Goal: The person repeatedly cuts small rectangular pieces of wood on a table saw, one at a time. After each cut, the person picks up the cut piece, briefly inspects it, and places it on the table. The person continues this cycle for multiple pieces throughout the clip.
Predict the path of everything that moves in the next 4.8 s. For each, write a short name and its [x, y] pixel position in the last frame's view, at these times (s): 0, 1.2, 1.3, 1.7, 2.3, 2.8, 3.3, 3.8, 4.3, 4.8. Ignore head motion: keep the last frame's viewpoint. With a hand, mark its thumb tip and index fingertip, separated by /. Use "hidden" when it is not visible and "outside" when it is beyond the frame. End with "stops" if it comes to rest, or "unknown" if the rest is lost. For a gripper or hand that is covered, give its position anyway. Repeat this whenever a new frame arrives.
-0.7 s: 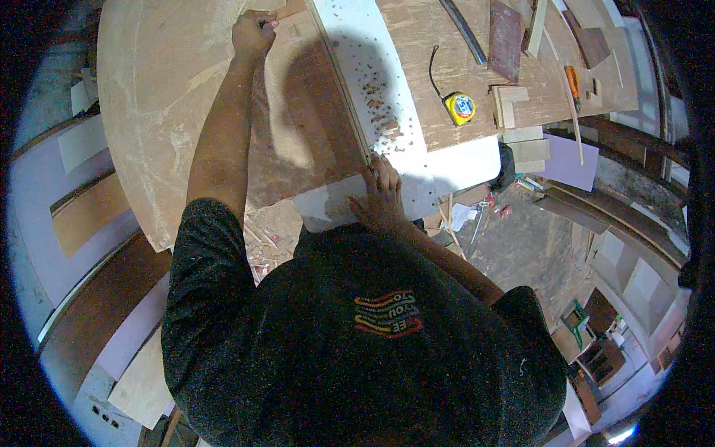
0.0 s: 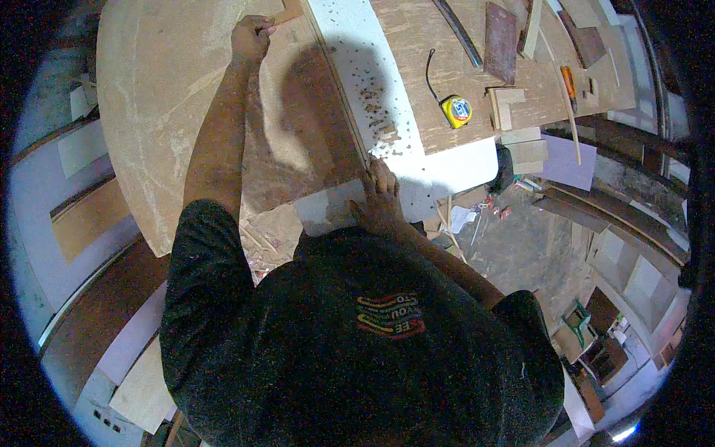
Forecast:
L-shaped light plywood piece: [289, 12] [309, 188] [312, 189] [323, 155] [337, 135] [321, 96] [302, 37] [300, 28] [300, 21] [295, 15]
left hand: [272, 28]/[271, 23] [304, 217]/[280, 172] [304, 229]/[285, 174] [302, 168]/[302, 153] [323, 158]/[316, 148] [308, 114]/[306, 110] [285, 51]/[284, 48] [284, 42]/[280, 40] [287, 35]/[283, 34] [282, 28]/[278, 28]
right hand: [350, 201]/[362, 167] [329, 186]/[319, 180] [334, 187]/[323, 184] [346, 172]/[341, 156] [363, 188]/[362, 164] [364, 185]/[366, 161] [366, 190]/[362, 166] [369, 189]/[356, 161] [371, 188]/[365, 168] [370, 191]/[358, 167]

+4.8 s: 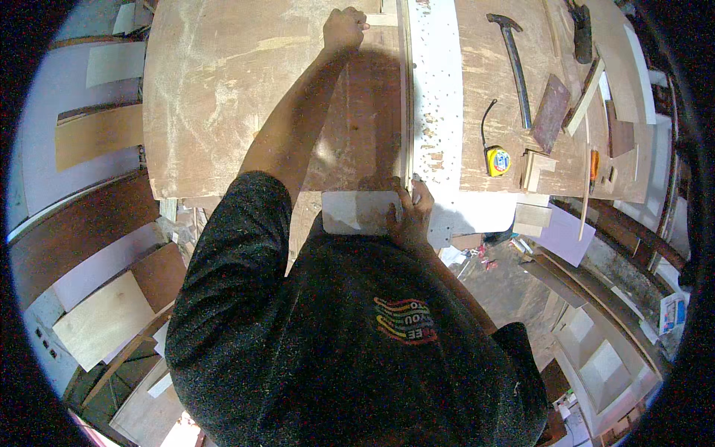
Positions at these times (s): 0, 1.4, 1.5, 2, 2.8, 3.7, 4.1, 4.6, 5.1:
L-shaped light plywood piece: [383, 18] [383, 91] [374, 133] [405, 194] [586, 199] [611, 226] [625, 248] [616, 227] [601, 181]
left hand: [366, 24]/[362, 23] [356, 96]/[356, 93] [346, 140]/[351, 129] [396, 221]/[390, 195] [477, 167]/[476, 157] [592, 231]/[607, 217] [608, 261]/[621, 236] [600, 239]/[615, 225] [498, 194]/[499, 173]
right hand: [395, 206]/[395, 181] [387, 201]/[395, 177] [382, 202]/[394, 178] [409, 219]/[406, 196] [594, 205]/[590, 196] [614, 232]/[612, 215] [630, 254]/[628, 236] [618, 229]/[615, 208] [608, 187]/[608, 190]

